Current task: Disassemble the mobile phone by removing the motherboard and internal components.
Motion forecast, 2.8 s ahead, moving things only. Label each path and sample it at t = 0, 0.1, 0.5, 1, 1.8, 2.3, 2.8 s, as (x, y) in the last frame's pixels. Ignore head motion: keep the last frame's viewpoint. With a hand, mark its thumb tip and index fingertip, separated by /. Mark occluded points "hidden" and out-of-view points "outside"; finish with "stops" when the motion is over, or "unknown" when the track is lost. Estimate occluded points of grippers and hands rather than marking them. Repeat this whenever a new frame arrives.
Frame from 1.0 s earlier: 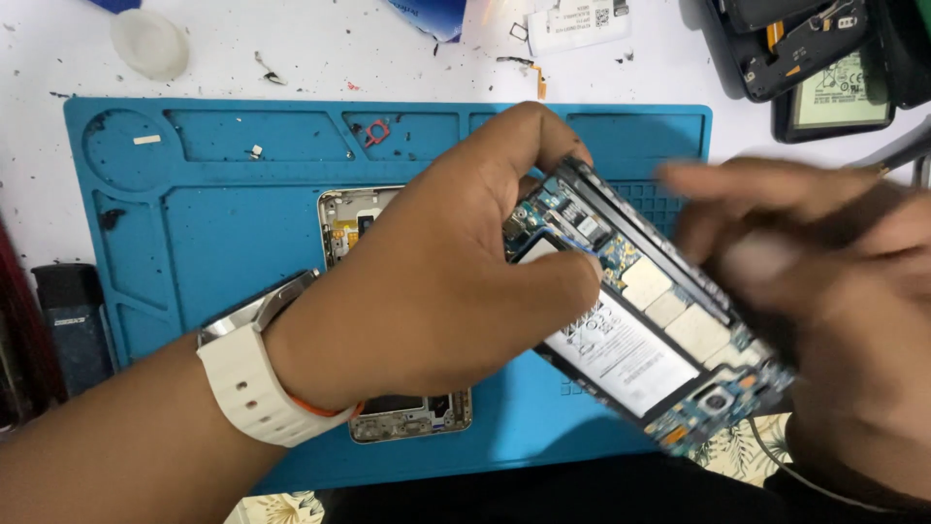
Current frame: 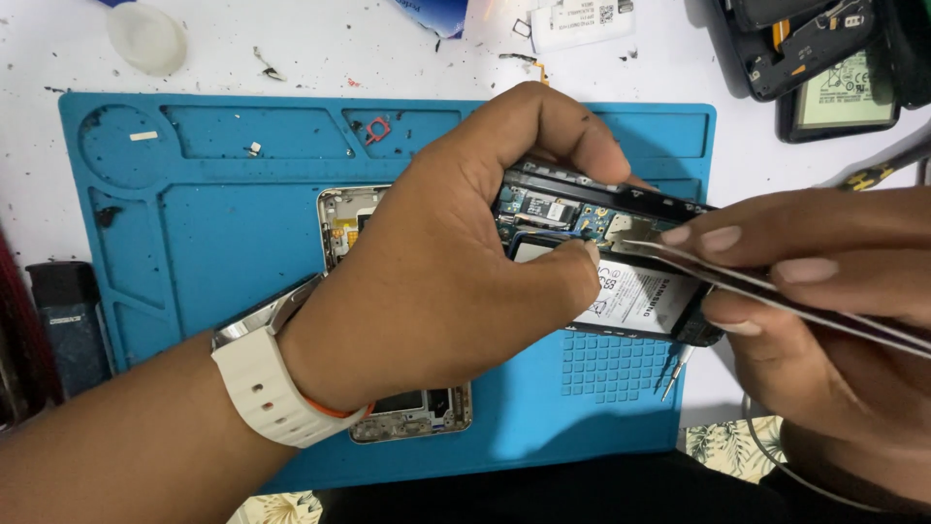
curved metal tweezers: (771, 295) (770, 301) (772, 307) (771, 319) (770, 324) (771, 340) (811, 287)
left hand: (575, 259)/(611, 188) (574, 259)/(609, 191) (587, 253)/(610, 190) (588, 258)/(609, 190) (582, 267)/(609, 197) (582, 277)/(616, 189) (588, 277)/(629, 168)
right hand: (738, 312)/(799, 277) (720, 326)/(776, 287) (712, 330)/(762, 290) (689, 319)/(738, 306) (678, 332)/(728, 311) (691, 314)/(709, 310) (773, 289)/(817, 267)

